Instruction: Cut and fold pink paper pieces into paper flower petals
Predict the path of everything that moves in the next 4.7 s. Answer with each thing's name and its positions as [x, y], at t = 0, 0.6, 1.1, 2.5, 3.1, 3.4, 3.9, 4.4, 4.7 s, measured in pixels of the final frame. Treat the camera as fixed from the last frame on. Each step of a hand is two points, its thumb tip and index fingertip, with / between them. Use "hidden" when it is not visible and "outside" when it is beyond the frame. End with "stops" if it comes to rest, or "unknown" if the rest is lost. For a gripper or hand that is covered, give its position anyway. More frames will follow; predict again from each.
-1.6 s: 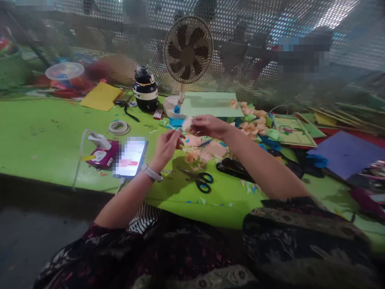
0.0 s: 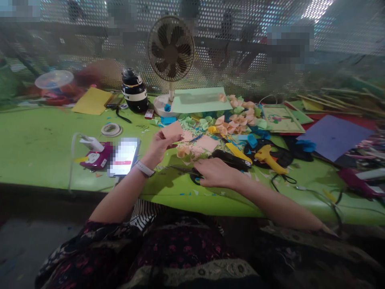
black and blue scissors: [192, 173] [200, 148] [197, 151] stops
pink paper square: [172, 132] [166, 126] [170, 128] [177, 136] stops
left hand: [182, 135]/[177, 131] [176, 128]/[173, 128] [180, 132]/[176, 129] [186, 139]/[184, 137] stops
right hand: [202, 178]/[196, 172] [204, 161]/[207, 156] [194, 160]/[203, 158] stops

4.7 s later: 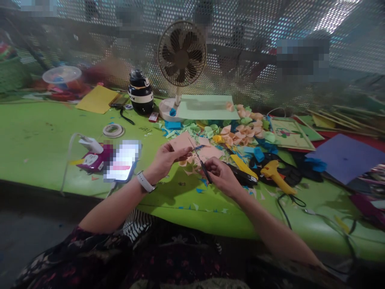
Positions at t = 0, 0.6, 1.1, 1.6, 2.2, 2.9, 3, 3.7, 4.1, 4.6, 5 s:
black and blue scissors: [202, 163] [202, 164] [203, 164] [203, 164] [203, 164] [201, 165] [201, 165] [200, 166] [200, 165] [215, 154] [233, 139]
pink paper square: [181, 144] [181, 144] [183, 145] [184, 147] [184, 148] [184, 152] [184, 152] [184, 153] [183, 155] [185, 150] [183, 149]
left hand: [191, 149]/[188, 147] [191, 149]/[188, 147] [193, 152]/[191, 149] [194, 153]/[192, 150] [195, 156]/[193, 151] [189, 146]/[193, 139] [189, 145]/[193, 140] [186, 146]/[192, 140] [190, 155]/[193, 145] [190, 151]/[191, 144] [188, 150]/[189, 141]
right hand: [196, 174]/[205, 170] [197, 172]/[204, 171] [197, 172]/[205, 170] [198, 172]/[207, 171] [197, 171]/[207, 171] [197, 172]/[205, 173] [197, 172]/[205, 172] [196, 173]/[203, 173] [196, 170]/[203, 171] [209, 158]/[213, 159] [230, 142]/[235, 146]

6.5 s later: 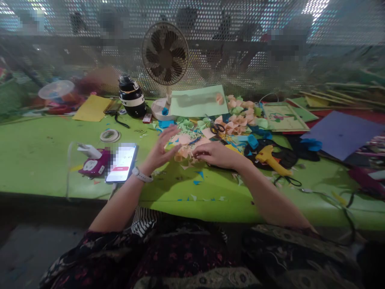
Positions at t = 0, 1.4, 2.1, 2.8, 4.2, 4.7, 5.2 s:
thin pink paper strip: hidden [172, 145] [184, 144] [187, 145] [189, 150] [190, 151] [185, 148]
blue pen-like tool: [195, 141] [193, 142] [200, 135] [202, 136] [196, 151] stops
left hand: [181, 148]/[182, 131] [173, 136]/[174, 136] [186, 144]/[186, 145] [186, 146]/[187, 147] [187, 147]/[186, 148] [187, 150]/[187, 149] [183, 145]/[179, 149]
right hand: [197, 157]/[193, 160] [199, 142]/[197, 142] [184, 136]/[191, 140] [189, 134]/[197, 141] [191, 151]/[199, 160] [192, 152]/[198, 163] [188, 153]/[187, 151]

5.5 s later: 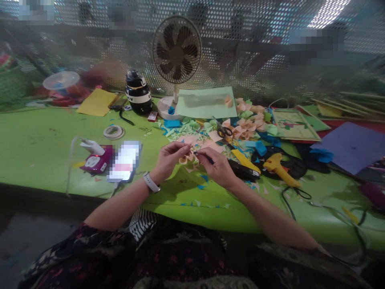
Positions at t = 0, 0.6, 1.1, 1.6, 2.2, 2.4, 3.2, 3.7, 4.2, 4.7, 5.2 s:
thin pink paper strip: [192, 149] [193, 149] [194, 149] [192, 152] [191, 152] [189, 149] [189, 150] [189, 151] [196, 157] [199, 168] [197, 166]
blue pen-like tool: [205, 157] [205, 156] [205, 156] [203, 157] [202, 158] [202, 158] [202, 158] [202, 159] [217, 154] [211, 159] [209, 157]
left hand: [189, 148]/[189, 148] [189, 148]/[189, 149] [190, 149]/[189, 149] [190, 150]/[187, 150] [190, 149]/[187, 151] [188, 145]/[183, 147] [188, 144]/[184, 145] [186, 143]/[183, 145] [195, 159]/[190, 160] [192, 156]/[189, 159] [192, 153]/[195, 154]
right hand: [197, 156]/[194, 157] [197, 155]/[193, 154] [196, 156]/[193, 155] [195, 159]/[193, 156] [194, 158]/[193, 157] [194, 160]/[193, 158] [195, 159]/[195, 159] [192, 160]/[197, 161] [204, 159]/[201, 154] [197, 167]/[198, 168] [196, 162]/[197, 165]

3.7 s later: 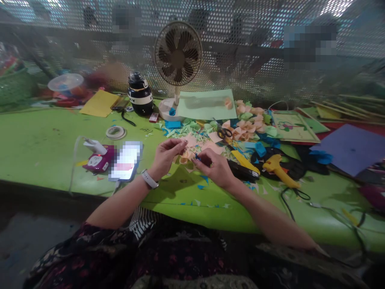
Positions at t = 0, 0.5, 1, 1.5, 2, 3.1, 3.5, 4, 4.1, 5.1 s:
thin pink paper strip: [189, 151] [196, 157] [199, 168] [197, 166] [197, 158] [198, 155] [198, 156] [197, 155] [197, 155] [193, 155]
blue pen-like tool: [202, 159] [217, 154] [210, 159] [209, 157] [213, 153] [209, 158] [209, 159] [208, 159] [207, 159] [204, 159]
left hand: [187, 143]/[183, 145] [195, 159]/[190, 160] [193, 156]/[190, 159] [193, 153]/[195, 154] [190, 146]/[196, 151] [195, 151]/[195, 153] [196, 155]/[195, 155] [196, 155]/[195, 156] [196, 155]/[195, 156] [191, 149]/[187, 152]
right hand: [192, 160]/[197, 161] [204, 159]/[201, 154] [198, 166]/[199, 168] [196, 161]/[197, 164] [200, 154]/[201, 156] [200, 154]/[208, 165] [200, 155]/[209, 165] [199, 157]/[208, 168] [199, 157]/[208, 168] [194, 160]/[191, 152]

